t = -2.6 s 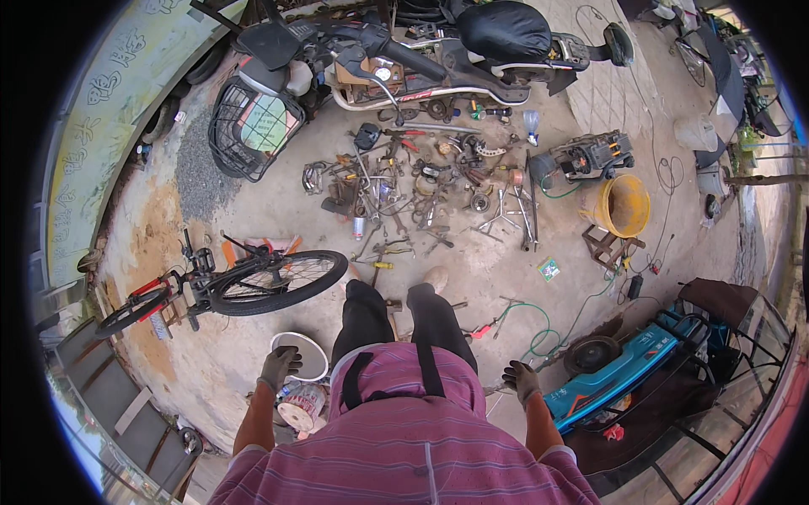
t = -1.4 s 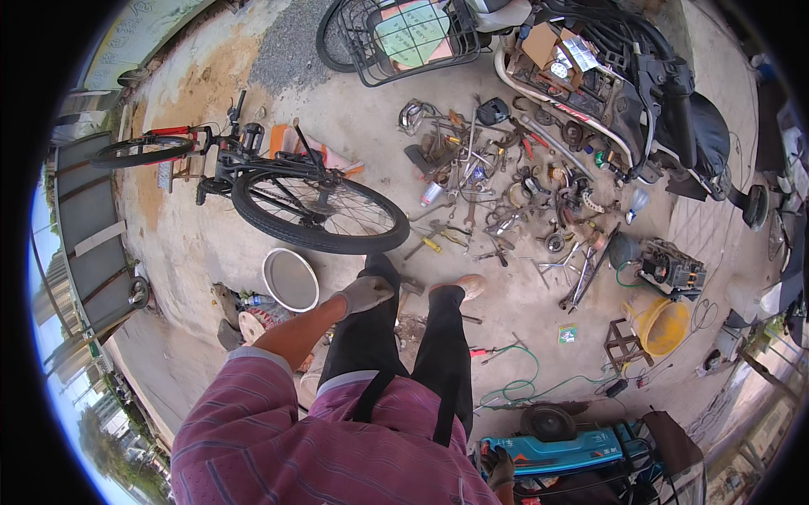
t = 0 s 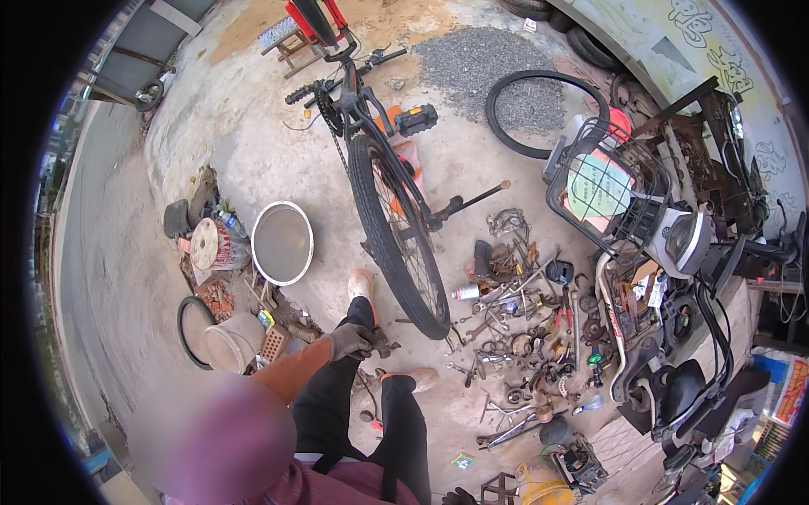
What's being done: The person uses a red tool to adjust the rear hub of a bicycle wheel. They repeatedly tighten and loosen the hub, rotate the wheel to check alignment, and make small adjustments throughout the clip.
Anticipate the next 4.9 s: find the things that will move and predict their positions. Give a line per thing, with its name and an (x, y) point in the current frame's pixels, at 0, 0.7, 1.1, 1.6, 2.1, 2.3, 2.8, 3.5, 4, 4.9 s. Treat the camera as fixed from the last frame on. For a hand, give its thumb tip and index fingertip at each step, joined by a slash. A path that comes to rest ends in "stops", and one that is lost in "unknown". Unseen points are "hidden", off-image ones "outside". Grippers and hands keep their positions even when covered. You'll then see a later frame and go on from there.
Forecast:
metal offset ring wrench: hidden (142, 256) (149, 304) (131, 186) (138, 230) (137, 179) (156, 71) outside outside outside
left hand: (372, 348)/(376, 345) (145, 298)/(162, 274) (153, 309)/(160, 303) (135, 177)/(146, 176) (141, 214)/(149, 218) (147, 204)/(153, 208) (162, 65)/(168, 63) outside outside outside
right hand: (466, 482)/(457, 479) (455, 291)/(454, 288) (384, 141)/(389, 149) (331, 68)/(334, 80) (337, 24)/(339, 34) (343, 4)/(347, 15) outside (314, 29)/(317, 42) (303, 43)/(308, 55) (286, 12)/(303, 37)

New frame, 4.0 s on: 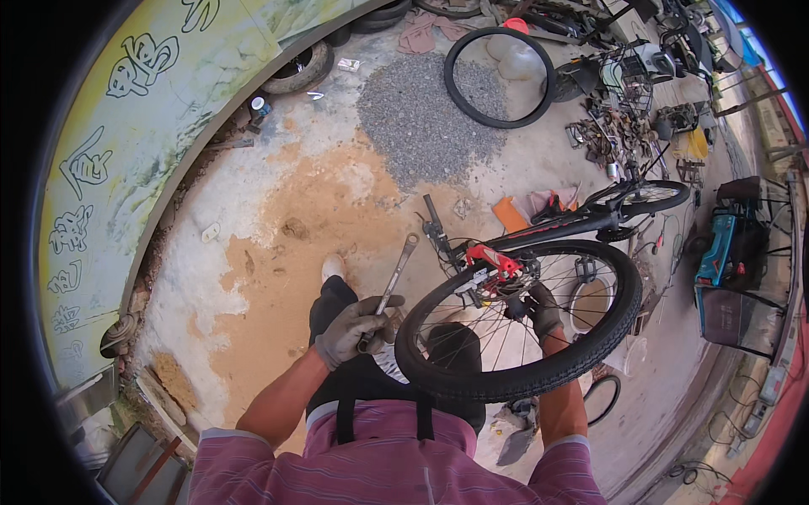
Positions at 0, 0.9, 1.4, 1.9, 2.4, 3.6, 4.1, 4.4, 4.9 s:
metal offset ring wrench: (391, 287) (458, 242) (499, 235) (562, 256) (560, 259) (488, 304) (459, 278) (469, 265) (462, 267)
left hand: (383, 318)/(400, 302) (456, 257)/(467, 253) (517, 235)/(520, 250) (571, 269)/(558, 276) (567, 271)/(553, 276) (481, 310)/(481, 289) (448, 301)/(465, 269) (453, 278)/(469, 255) (446, 275)/(465, 256)
right hand: (536, 285)/(531, 281) (573, 292)/(573, 270) (568, 298)/(567, 277) (562, 299)/(552, 279) (561, 299)/(551, 280) (558, 286)/(552, 266) (558, 296)/(553, 274) stops

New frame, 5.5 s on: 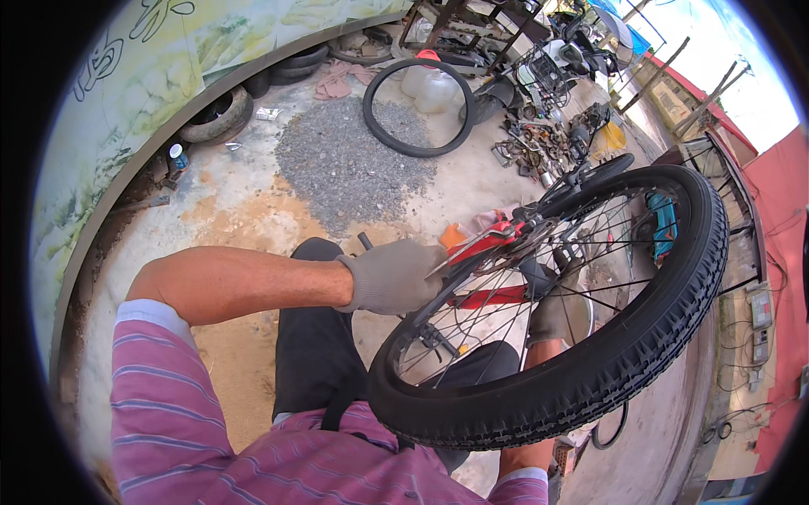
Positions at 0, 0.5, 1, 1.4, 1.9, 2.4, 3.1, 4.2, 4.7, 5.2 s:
metal offset ring wrench: (458, 254) (448, 259) (420, 191) (741, 452) (528, 341) (513, 314) (506, 341) (563, 342) (560, 355) (561, 332)
left hand: (440, 281)/(435, 269) (435, 287)/(436, 269) (416, 222)/(422, 217) (665, 446)/(701, 397) (534, 214)/(537, 193) (503, 225)/(509, 205) (512, 206)/(513, 182) (507, 227)/(514, 209) (510, 219)/(510, 187) (486, 242)/(500, 205)
right hand: (578, 261)/(557, 252) (568, 265)/(557, 253) (595, 294)/(591, 278) unknown

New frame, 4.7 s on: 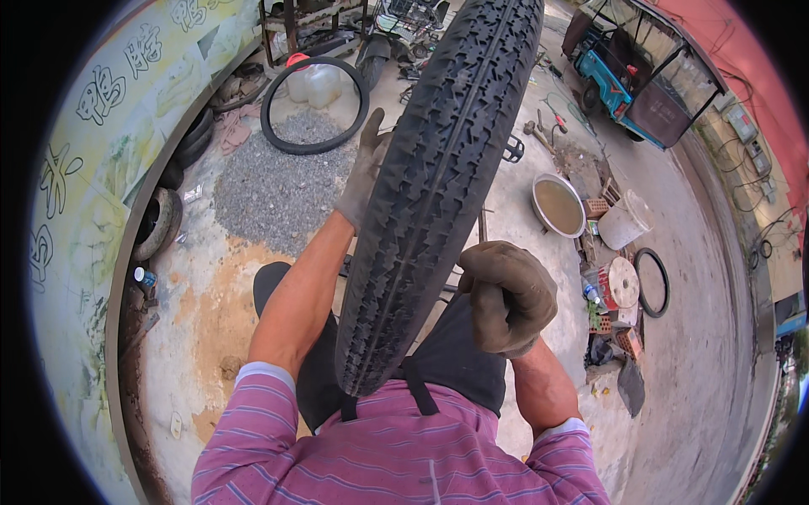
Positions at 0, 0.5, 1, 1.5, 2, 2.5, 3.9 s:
metal offset ring wrench: (483, 240) (468, 216) (510, 217) (526, 214) (524, 202) (522, 188) (521, 166)
left hand: (398, 147)/(390, 121) (392, 180)/(392, 141) (423, 178)/(411, 150) (433, 179)/(420, 149) (424, 183)/(413, 155) (427, 183)/(423, 151) (419, 183)/(420, 162)
right hand: (482, 279)/(466, 260) (514, 278)/(494, 255) (541, 284)/(543, 240) (612, 225)/(610, 195) (594, 207)/(545, 179) (613, 102)/(556, 105) (538, 74)/(535, 86)

